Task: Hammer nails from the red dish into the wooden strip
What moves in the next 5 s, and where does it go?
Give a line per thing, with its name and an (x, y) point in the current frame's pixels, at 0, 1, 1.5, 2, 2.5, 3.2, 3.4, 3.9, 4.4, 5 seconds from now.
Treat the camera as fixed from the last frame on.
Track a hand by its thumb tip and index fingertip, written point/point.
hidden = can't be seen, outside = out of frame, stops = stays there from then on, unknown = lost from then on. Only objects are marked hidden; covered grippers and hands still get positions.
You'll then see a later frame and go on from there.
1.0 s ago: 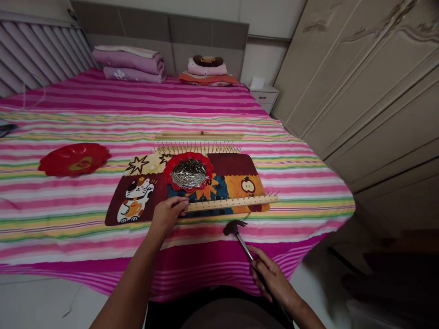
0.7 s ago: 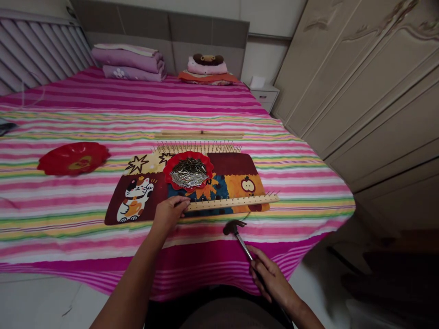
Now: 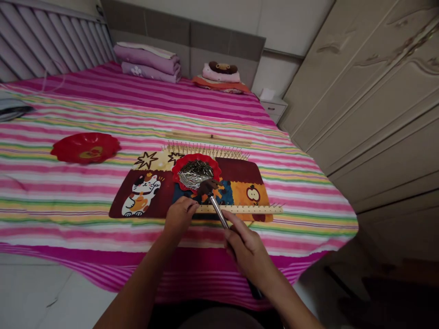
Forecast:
claw hammer: (224, 222) (245, 258) (246, 258) (246, 259) (247, 259) (224, 238) (212, 220) (234, 257) (241, 257) (241, 259)
small steel nail: hidden hidden (192, 188) (187, 201) (188, 201) (189, 206) (190, 206) (184, 204) hidden hidden
left hand: (197, 204)/(198, 207) (189, 182)/(190, 186) (190, 189)/(192, 186) (189, 201)/(187, 199) (188, 200)/(187, 198) (189, 205)/(190, 207) (189, 205)/(190, 208) (181, 200)/(186, 197) (195, 180)/(194, 183) (188, 181)/(185, 179)
right hand: (227, 230)/(218, 213) (251, 265)/(244, 253) (251, 264)/(244, 253) (251, 265)/(245, 253) (251, 266)/(245, 254) (229, 250)/(221, 231) (216, 231)/(207, 214) (243, 269)/(232, 251) (247, 263)/(239, 253) (246, 263)/(239, 253)

